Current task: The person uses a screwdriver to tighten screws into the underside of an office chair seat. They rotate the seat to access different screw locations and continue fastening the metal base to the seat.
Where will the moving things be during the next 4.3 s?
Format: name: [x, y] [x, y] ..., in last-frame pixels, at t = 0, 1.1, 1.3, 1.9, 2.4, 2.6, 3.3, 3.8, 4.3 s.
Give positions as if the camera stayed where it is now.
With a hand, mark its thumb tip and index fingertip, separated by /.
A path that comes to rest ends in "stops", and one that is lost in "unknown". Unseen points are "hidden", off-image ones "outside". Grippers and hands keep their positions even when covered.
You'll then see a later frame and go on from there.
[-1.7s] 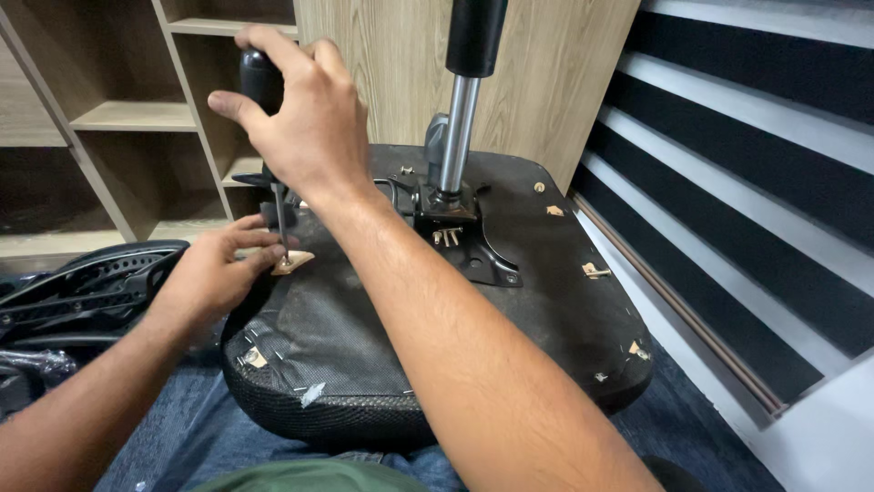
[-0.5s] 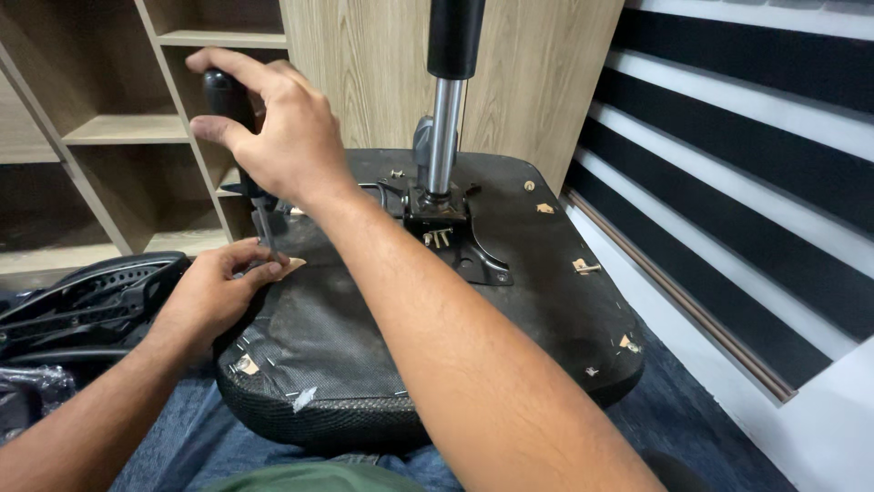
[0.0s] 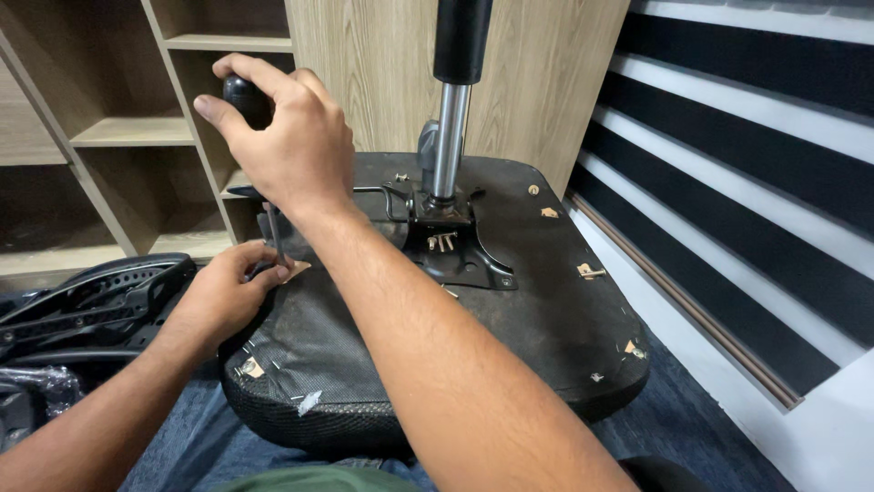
black-handled screwdriver: [261, 172] [286, 183] [284, 175] [309, 156] [291, 138] [287, 161] [273, 177] [277, 182] [283, 184]
left hand: [285, 274]/[285, 270] [291, 270]/[280, 262] [283, 261]/[277, 234] [294, 255]/[290, 252] [293, 258]/[292, 239] [291, 259]/[289, 245] [284, 265]/[299, 256] [295, 264]/[298, 243] [295, 268]/[296, 253]
right hand: [202, 107]/[224, 69] [250, 95]/[271, 87] [264, 90]/[258, 68] [275, 97]/[291, 87] [264, 109]/[268, 77] [242, 130]/[261, 83] [254, 114]/[241, 70] [258, 113]/[244, 95] [283, 103]/[261, 100]

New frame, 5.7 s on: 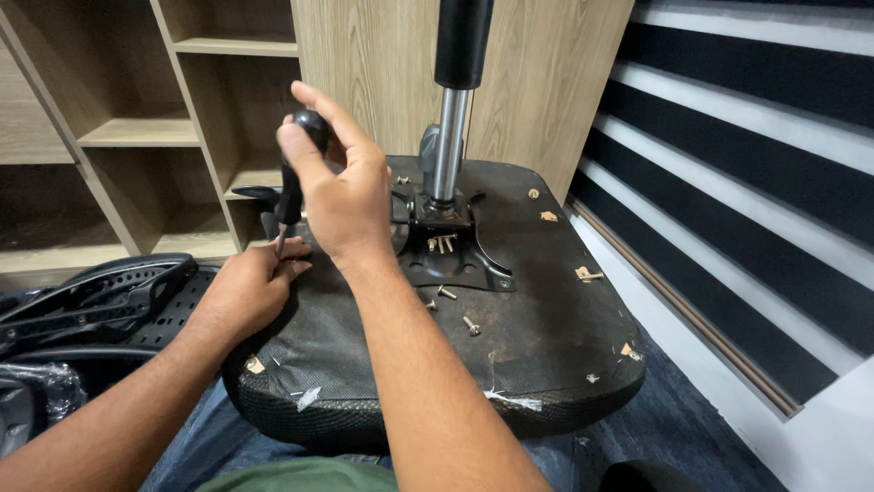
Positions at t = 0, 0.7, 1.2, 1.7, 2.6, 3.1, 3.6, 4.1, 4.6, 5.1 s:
black-handled screwdriver: [292, 189] [293, 186] [300, 169] [288, 176] [283, 176] [274, 176] [279, 179] [289, 181] stops
right hand: [285, 130]/[293, 93] [275, 136]/[298, 97] [297, 105]/[311, 57] [272, 120]/[280, 68] [261, 118]/[269, 61] [239, 121]/[231, 67] [248, 111]/[243, 83] [269, 87]/[270, 80] [268, 100]/[277, 88] [256, 102]/[268, 89]

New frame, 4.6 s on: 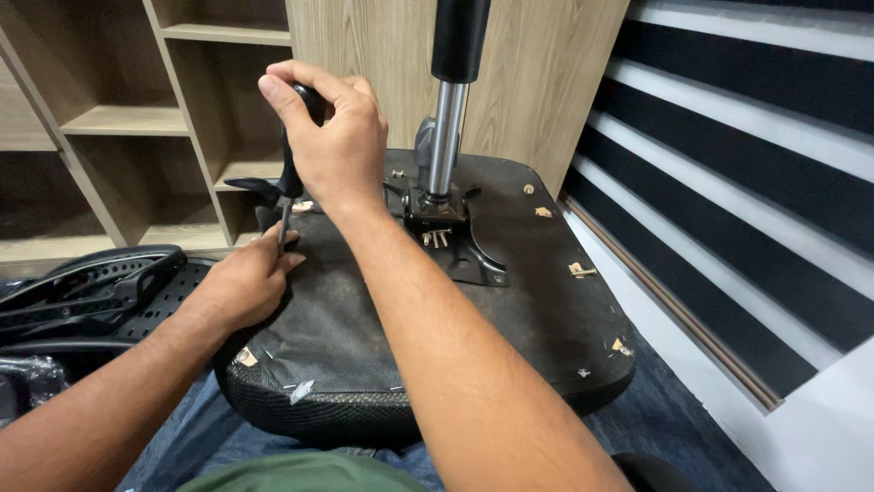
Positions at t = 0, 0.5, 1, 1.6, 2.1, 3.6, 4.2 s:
black-handled screwdriver: [292, 172] [286, 172] [284, 170] [279, 172] [280, 169] [273, 166] [272, 166]
right hand: [268, 87]/[278, 75] [256, 90]/[268, 76] [249, 96]/[268, 96] [249, 110]/[253, 71] [240, 109]/[260, 67] [220, 112]/[240, 64] [227, 100]/[244, 53]

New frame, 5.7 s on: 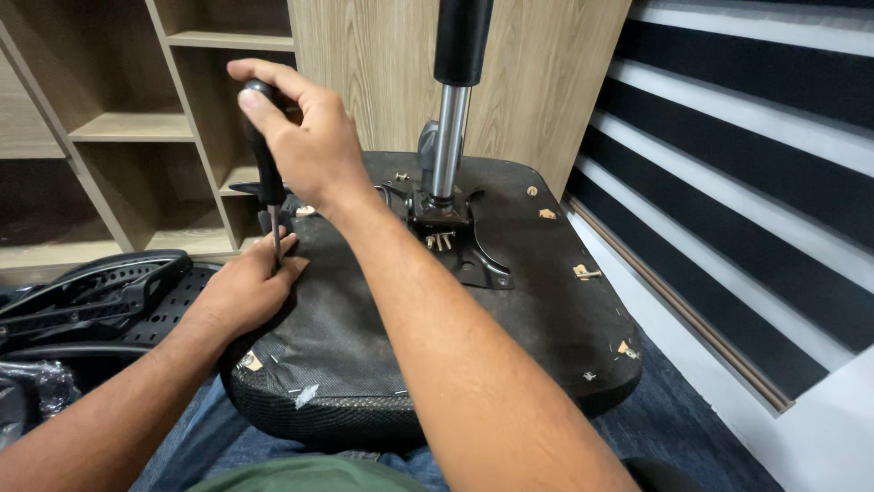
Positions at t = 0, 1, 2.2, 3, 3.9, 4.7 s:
right hand: [243, 97]/[233, 68] [202, 126]/[201, 74] [229, 96]/[245, 84] [227, 70]/[206, 54] [217, 79]/[233, 81] [243, 79]/[236, 62]

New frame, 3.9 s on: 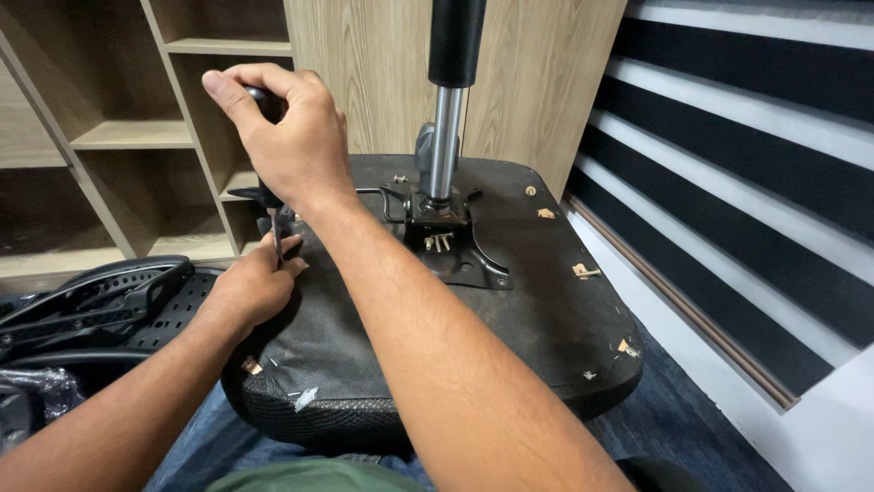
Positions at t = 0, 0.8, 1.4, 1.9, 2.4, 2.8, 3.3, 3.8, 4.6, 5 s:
right hand: [213, 87]/[230, 89] [239, 86]/[232, 70] [229, 86]/[220, 61] [234, 84]/[228, 62] [248, 84]/[240, 71] [220, 96]/[232, 86] [208, 93]/[222, 85] [224, 87]/[227, 85] [227, 75]/[213, 62] [230, 103]/[233, 79]

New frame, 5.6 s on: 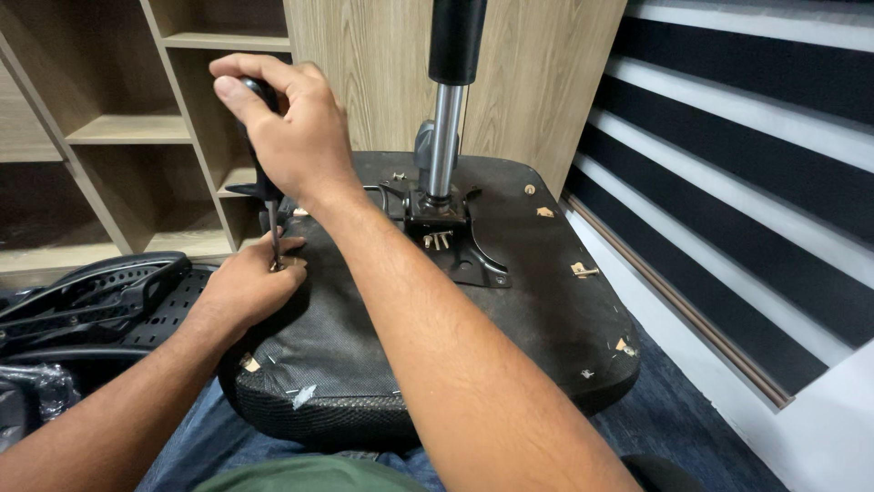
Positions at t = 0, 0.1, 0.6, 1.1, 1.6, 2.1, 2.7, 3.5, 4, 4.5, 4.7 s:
right hand: [230, 94]/[227, 76] [219, 64]/[201, 60] [230, 58]/[220, 69] [229, 80]/[233, 80] [203, 89]/[216, 77] [204, 80]/[219, 80] [209, 88]/[225, 89] [267, 61]/[242, 75] [245, 77]/[233, 53] [214, 123]/[218, 68] [218, 116]/[229, 64]

